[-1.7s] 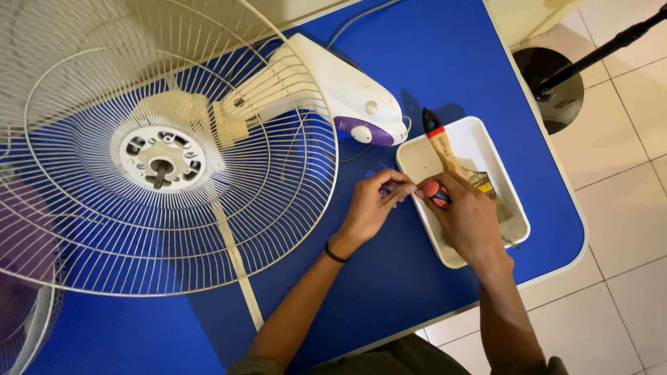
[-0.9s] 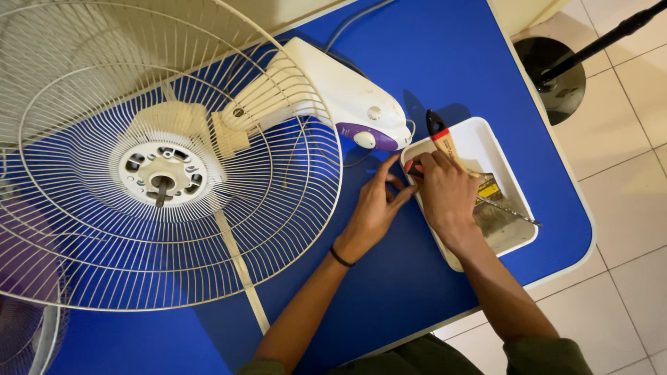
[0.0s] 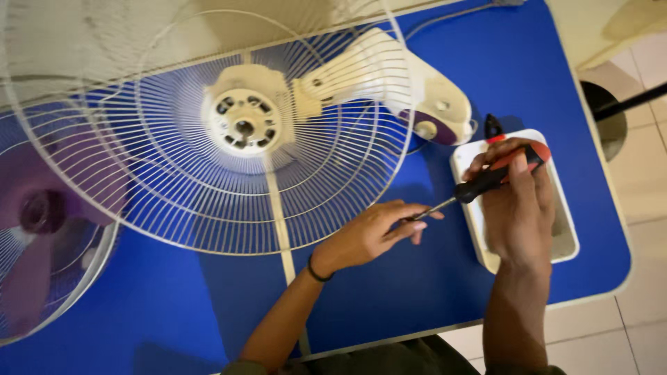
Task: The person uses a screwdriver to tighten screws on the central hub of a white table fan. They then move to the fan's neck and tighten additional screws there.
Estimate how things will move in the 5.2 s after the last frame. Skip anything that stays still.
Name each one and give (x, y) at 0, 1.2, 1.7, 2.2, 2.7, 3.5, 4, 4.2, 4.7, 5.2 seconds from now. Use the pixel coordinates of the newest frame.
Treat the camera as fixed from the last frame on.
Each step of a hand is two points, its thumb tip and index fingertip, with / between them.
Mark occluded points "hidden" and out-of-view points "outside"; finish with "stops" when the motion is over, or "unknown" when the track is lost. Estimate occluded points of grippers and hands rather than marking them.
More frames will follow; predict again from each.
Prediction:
red and black screwdriver: (477, 186) (283, 218) (276, 224) (295, 213) (249, 183) (247, 174) (232, 177) (229, 166) (222, 158) (218, 166)
left hand: (424, 229)/(440, 214) (230, 175)/(250, 170) (233, 173)/(251, 169) (232, 179)/(246, 171) (207, 166)/(211, 156) (232, 167)/(257, 162) (226, 164)/(246, 158) (223, 159)/(242, 155) (209, 148)/(229, 151) (209, 154)/(225, 150)
right hand: (521, 161)/(505, 153) (285, 248)/(286, 226) (272, 256)/(276, 235) (297, 236)/(321, 221) (259, 205)/(273, 191) (240, 200)/(253, 182) (218, 204)/(223, 177) (203, 184)/(221, 165) (213, 182)/(225, 155) (204, 196)/(207, 166)

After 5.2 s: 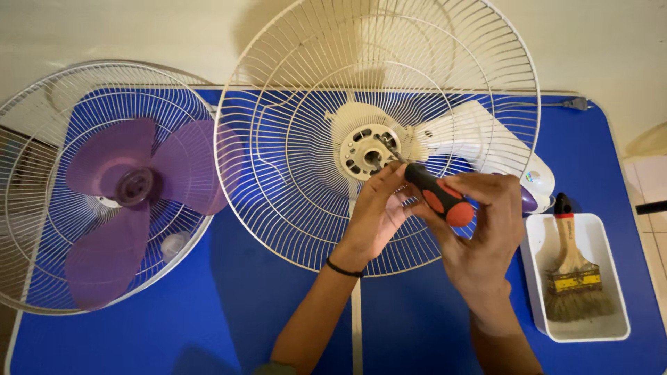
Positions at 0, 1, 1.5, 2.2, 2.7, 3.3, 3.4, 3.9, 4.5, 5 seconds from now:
red and black screwdriver: (425, 182) (428, 187) (419, 191) (413, 185) (423, 185) (428, 187) (430, 185) (425, 193) (421, 195) (420, 185)
left hand: (399, 170)/(413, 170) (404, 174)/(415, 177) (397, 170)/(414, 174) (392, 171)/(410, 166) (402, 176)/(421, 156) (405, 185)/(415, 151) (406, 179)/(422, 149) (417, 206)/(418, 175) (417, 201)/(412, 178) (407, 192)/(424, 189)
right hand: (411, 206)/(455, 181) (423, 220)/(461, 194) (429, 233)/(436, 199) (422, 225)/(433, 201) (417, 218)/(443, 194) (437, 217)/(464, 200) (438, 215)/(471, 193) (434, 222)/(469, 219) (425, 224)/(457, 222) (434, 220)/(456, 210)

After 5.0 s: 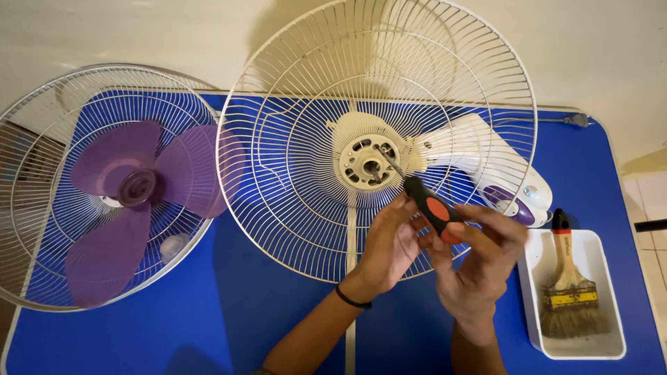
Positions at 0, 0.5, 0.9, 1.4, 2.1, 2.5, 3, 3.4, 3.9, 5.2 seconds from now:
red and black screwdriver: (421, 195) (427, 194) (426, 191) (424, 197) (429, 193) (426, 195) (427, 198) (433, 195) stops
left hand: (407, 201)/(425, 199) (407, 193)/(430, 201) (408, 202)/(434, 180) (411, 194)/(432, 171) (402, 192)/(427, 175) (405, 190)/(427, 177) (402, 187)/(429, 171) (404, 193)/(436, 172) (415, 200)/(436, 172) (413, 197)/(436, 172)
right hand: (434, 230)/(456, 222) (446, 230)/(482, 225) (438, 228)/(464, 227) (428, 234)/(470, 227) (438, 229)/(470, 228) (436, 243)/(471, 235) (442, 241)/(468, 232) (453, 239)/(476, 240) (453, 233)/(486, 233) (452, 238)/(494, 226)

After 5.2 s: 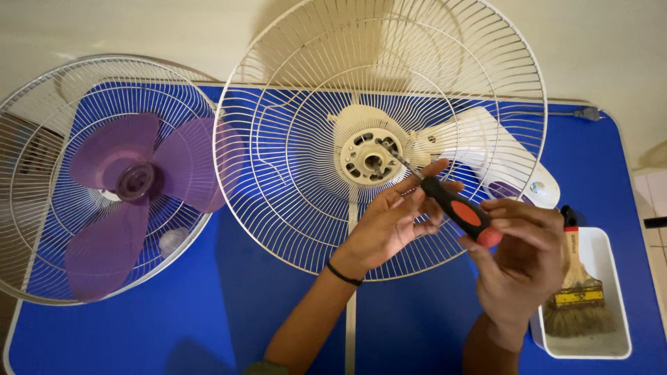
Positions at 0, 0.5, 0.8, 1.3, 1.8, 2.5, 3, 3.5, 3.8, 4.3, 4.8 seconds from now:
red and black screwdriver: (439, 194) (437, 192) (434, 192) (445, 198) (447, 197) (453, 198) (452, 198) (454, 197) (454, 197) (455, 198) (461, 200)
left hand: (416, 193)/(440, 168) (414, 191)/(437, 162) (413, 181)/(438, 162) (423, 191)/(447, 176) (426, 191)/(447, 176) (429, 191)/(451, 175) (430, 192)/(451, 174) (432, 191)/(454, 175) (432, 191)/(454, 175) (432, 192)/(455, 175) (436, 195)/(458, 177)
right hand: (455, 236)/(499, 224) (450, 237)/(485, 229) (465, 235)/(492, 207) (469, 243)/(492, 221) (474, 241)/(498, 220) (484, 242)/(503, 224) (481, 240)/(503, 222) (485, 237)/(504, 222) (484, 241)/(506, 222) (487, 239)/(507, 223) (504, 245)/(522, 225)

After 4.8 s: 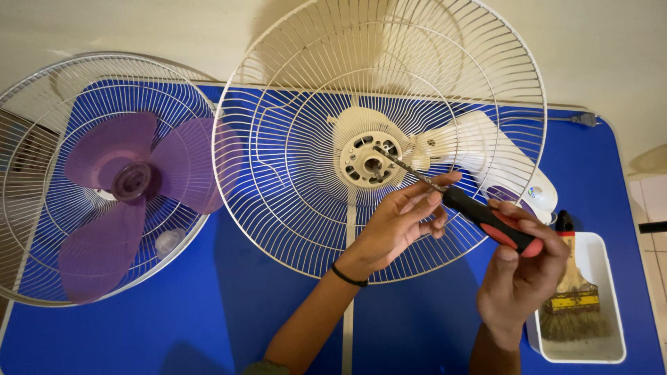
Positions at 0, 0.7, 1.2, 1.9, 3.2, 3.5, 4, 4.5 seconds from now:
red and black screwdriver: (463, 203) (537, 231) (561, 239) (662, 267) (641, 259) outside (658, 278) (622, 241)
left hand: (438, 198)/(459, 180) (422, 180)/(435, 160) (439, 192)/(452, 193) (532, 246)/(531, 238) (585, 251)/(583, 240) (587, 255)/(590, 234) (590, 256)/(590, 236) (581, 258)/(583, 243)
right hand: (505, 248)/(523, 229) (604, 280)/(607, 257) (644, 279)/(627, 252) outside (619, 253)/(624, 247) (593, 244)/(597, 243) (584, 243)/(583, 240) (607, 239)/(619, 234)

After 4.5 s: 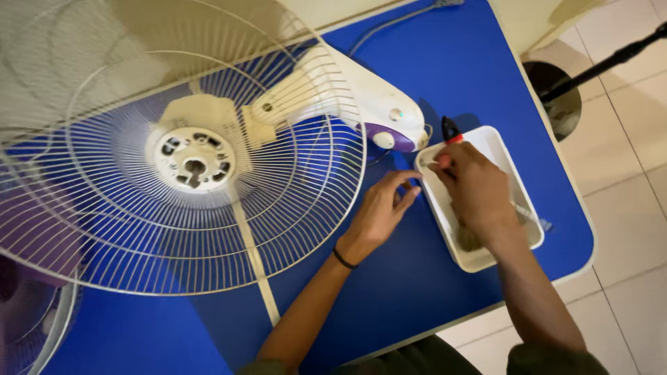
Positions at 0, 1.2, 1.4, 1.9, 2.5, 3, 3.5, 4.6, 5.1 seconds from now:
red and black screwdriver: (446, 161) (264, 234) (245, 245) (225, 249) (193, 263) (178, 278) (181, 271) (153, 282) (149, 288)
left hand: (419, 192)/(419, 176) (195, 217)/(218, 206) (191, 214)/(217, 203) (177, 213)/(207, 209) (163, 214)/(188, 216) (158, 218)/(186, 218) (158, 216)/(185, 218) (141, 214)/(111, 192) (143, 214)/(135, 183)
right hand: (432, 165)/(442, 155) (273, 264)/(280, 236) (251, 277)/(249, 261) (231, 285)/(224, 269) (186, 310)/(180, 291) (190, 322)/(155, 322) (167, 322)/(160, 303) (164, 317)/(157, 300) (161, 325)/(149, 310)

